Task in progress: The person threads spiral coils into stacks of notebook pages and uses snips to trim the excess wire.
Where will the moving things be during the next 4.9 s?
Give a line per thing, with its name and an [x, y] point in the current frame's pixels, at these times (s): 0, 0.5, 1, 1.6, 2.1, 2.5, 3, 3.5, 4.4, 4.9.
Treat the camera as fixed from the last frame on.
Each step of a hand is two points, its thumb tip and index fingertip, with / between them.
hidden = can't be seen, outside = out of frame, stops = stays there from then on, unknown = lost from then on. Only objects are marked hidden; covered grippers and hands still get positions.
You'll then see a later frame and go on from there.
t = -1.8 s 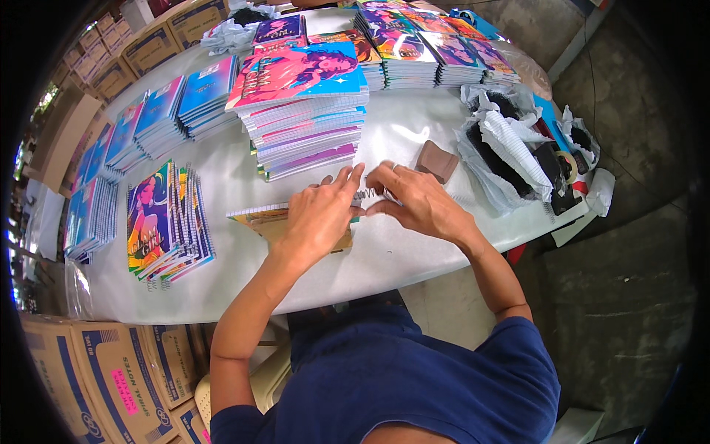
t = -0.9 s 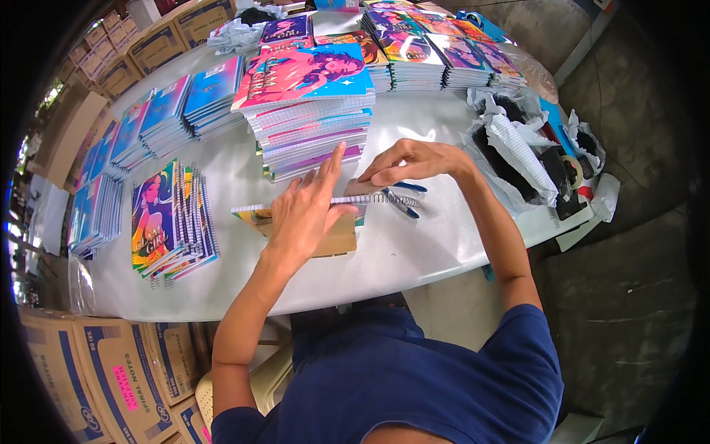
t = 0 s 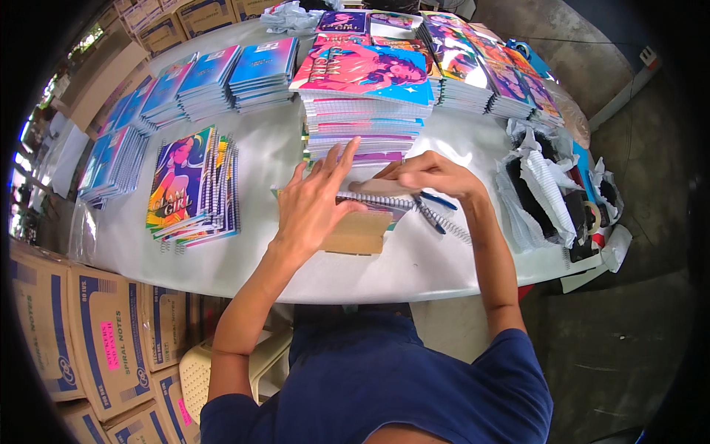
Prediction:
Glam Girl notebook: [346, 208] [347, 203] [344, 204] [340, 203] [338, 206] [335, 204] [342, 201] [328, 171] [322, 195] [266, 189]
black spiral coil: [397, 203] [393, 199] [375, 194] [369, 194] [363, 198] [355, 198] [352, 190] [318, 188] [368, 216] [266, 162]
blue-handled snips: [430, 208] [430, 208] [430, 208] [430, 208] [430, 208] [430, 208] [430, 208] [421, 200] [380, 269] [425, 200]
brown rubber pad: [383, 186] [364, 184] [357, 169] [346, 174] [333, 183] [332, 180] [361, 173] [478, 189] stops
left hand: [360, 208]/[359, 137] [347, 207]/[340, 135] [321, 200]/[296, 133] [326, 199]/[259, 140] [313, 198]/[260, 152] [299, 199]/[256, 157] [297, 194]/[285, 159] [309, 228]/[292, 168] [351, 241]/[352, 207] [262, 197]/[237, 148]
right hand: [401, 183]/[388, 183] [380, 176]/[373, 180] [377, 153]/[368, 167] [366, 141]/[366, 171] [339, 184]/[352, 188] [339, 167]/[343, 178] [363, 169]/[369, 174] [428, 207]/[426, 188] [377, 283]/[376, 255] [427, 203]/[418, 193]

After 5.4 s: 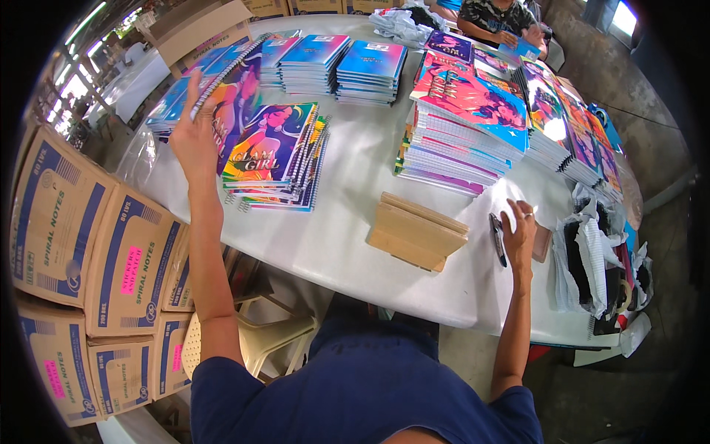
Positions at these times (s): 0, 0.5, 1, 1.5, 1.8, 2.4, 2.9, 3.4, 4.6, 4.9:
Glam Girl notebook: [233, 100] [271, 135] [232, 123] [278, 130] [278, 134] [271, 144] [271, 144] [275, 139] [266, 147] [269, 148]
black spiral coil: [224, 75] [294, 131] [263, 118] hidden hidden hidden hidden hidden hidden hidden
left hand: [215, 100]/[200, 77] [281, 157]/[277, 130] [227, 77]/[273, 63] [287, 131]/[294, 115] [277, 120]/[276, 104] [231, 129]/[211, 112] [253, 161]/[228, 147] [253, 152]/[226, 140] [241, 123]/[265, 136] [239, 124]/[262, 133]
right hand: [504, 214]/[509, 201] [531, 187]/[533, 175] [521, 176]/[522, 160] [528, 127]/[527, 136] [539, 120]/[547, 120] [399, 193]/[398, 167] [265, 93]/[287, 103] [279, 86]/[289, 107] [314, 106]/[327, 101] [331, 130]/[324, 135]

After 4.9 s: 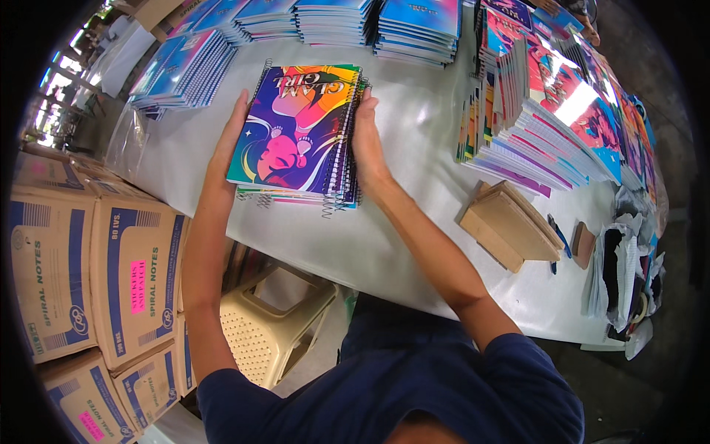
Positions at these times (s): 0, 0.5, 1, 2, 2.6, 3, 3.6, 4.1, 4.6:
Glam Girl notebook: [295, 128] [300, 127] [319, 163] [376, 187] [376, 187] [344, 157] [355, 124] [413, 201] [413, 201]
blue-handled snips: [558, 236] [558, 236] [558, 236] [554, 239] [527, 239] [559, 235] [515, 288] [412, 231] [379, 220]
stack of spiral-bound notebooks: [301, 140] [304, 138] [322, 174] [357, 190] [333, 178] [340, 176] [345, 184] [366, 204] [366, 204]
left hand: [246, 92]/[280, 101] [249, 111]/[272, 119] [270, 142]/[287, 147] [337, 106]/[340, 59] [344, 248]/[369, 225] [398, 178]/[414, 135] [387, 173]/[383, 149] [423, 175]/[424, 150] [406, 158]/[441, 147]
right hand: [381, 100]/[362, 100] [387, 84]/[356, 89] [395, 152]/[404, 139] [558, 243]/[571, 236] [530, 253]/[547, 241] [560, 249]/[572, 242] [529, 313]/[530, 276] [448, 230]/[403, 254] [417, 190]/[367, 231]

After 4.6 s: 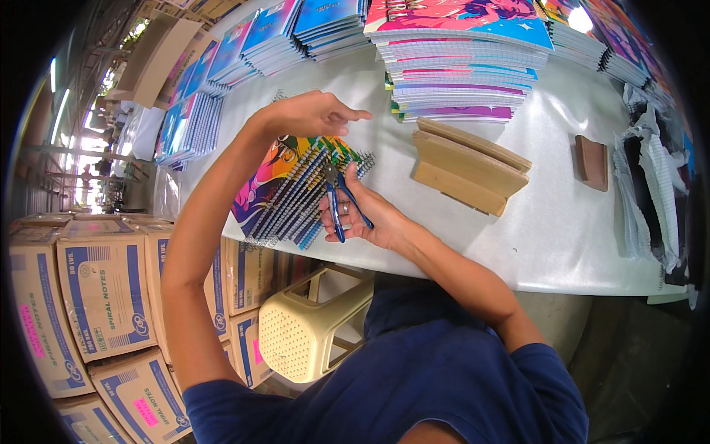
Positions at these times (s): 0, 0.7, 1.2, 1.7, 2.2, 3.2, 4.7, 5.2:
blue-handled snips: [339, 198] [342, 194] [346, 201] [342, 184] [355, 201] [362, 199] [370, 201] [369, 198]
left hand: [337, 138]/[372, 115] [337, 147]/[389, 130] [340, 143]/[389, 131] [345, 153]/[389, 143] [350, 148]/[393, 142] [360, 156]/[401, 139] [361, 153]/[402, 127] [362, 154]/[403, 131]
right hand: [352, 161]/[324, 209] [354, 157]/[327, 204] [360, 168]/[332, 214] [357, 158]/[339, 203] [370, 170]/[343, 213] [378, 166]/[352, 209] [381, 167]/[357, 211] [375, 165]/[355, 208]

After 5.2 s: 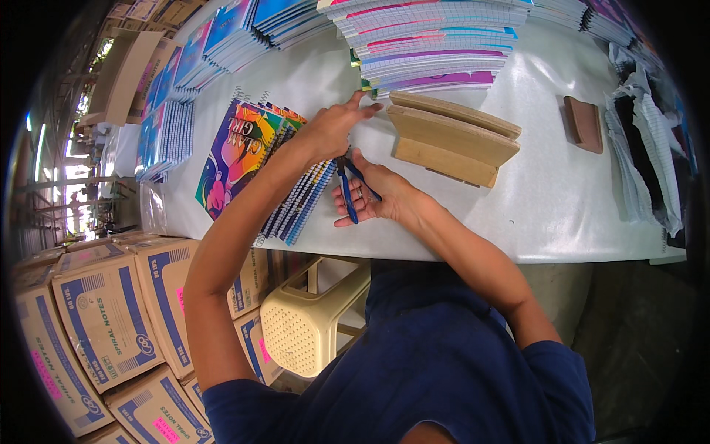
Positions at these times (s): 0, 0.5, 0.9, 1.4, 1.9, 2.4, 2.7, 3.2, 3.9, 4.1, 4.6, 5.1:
Glam Girl notebook: [238, 155] [238, 155] [238, 155] [238, 155] [238, 155] [238, 155] [238, 155] [238, 155] [238, 155] [232, 172] [228, 157] [228, 157]
blue-handled snips: [351, 183] [357, 188] [357, 186] [416, 207] [410, 198] [397, 187] [487, 211] [598, 214] [524, 210] [537, 201] [358, 165] [282, 151]
stack of spiral-bound notebooks: [273, 172] [273, 172] [273, 172] [273, 172] [273, 172] [273, 172] [273, 172] [273, 172] [273, 172] [256, 187] [250, 177] [250, 177]
left hand: [337, 138]/[378, 108] [341, 141]/[376, 114] [342, 143]/[377, 114] [349, 162]/[376, 125] [354, 172]/[376, 136] [381, 188]/[363, 156] [469, 175]/[483, 146] unknown
right hand: [354, 147]/[338, 195] [362, 151]/[345, 197] [359, 150]/[347, 196] [413, 178]/[415, 224] [407, 183]/[406, 214] [393, 202]/[398, 184] [485, 217]/[502, 186] [586, 208]/[598, 200] [525, 234]/[521, 194] [539, 220]/[533, 185] [387, 170]/[348, 152] [296, 144]/[283, 156]

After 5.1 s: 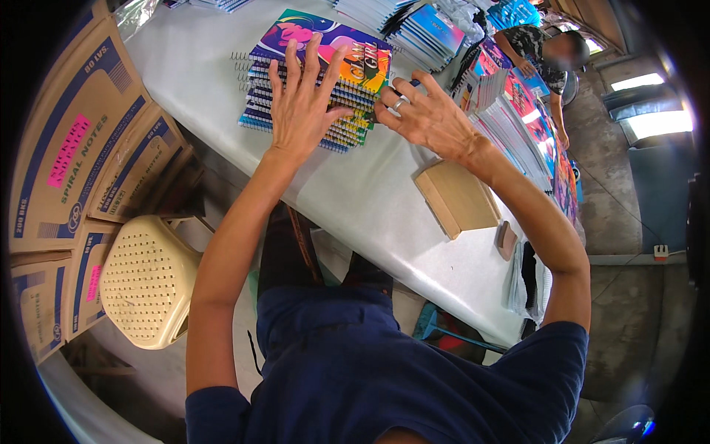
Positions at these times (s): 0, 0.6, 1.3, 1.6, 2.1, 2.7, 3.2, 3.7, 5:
blue-handled snips: [388, 105] [386, 117] [380, 118] [377, 126] [370, 140] [370, 138] [370, 141] [370, 145] hidden
left hand: [348, 110]/[343, 47] [348, 109]/[346, 45] [348, 123]/[354, 60] [349, 128]/[353, 67] [343, 135]/[348, 76] [341, 134]/[346, 75] [343, 140]/[348, 80] [337, 143]/[345, 86] [335, 148]/[340, 92]
right hand: [402, 113]/[388, 109] [408, 119]/[396, 112] [405, 128]/[395, 119] [399, 132]/[386, 128] [395, 142]/[379, 134] [394, 143]/[380, 138] [394, 143]/[381, 137] [394, 149]/[385, 142] [379, 154]/[369, 150]

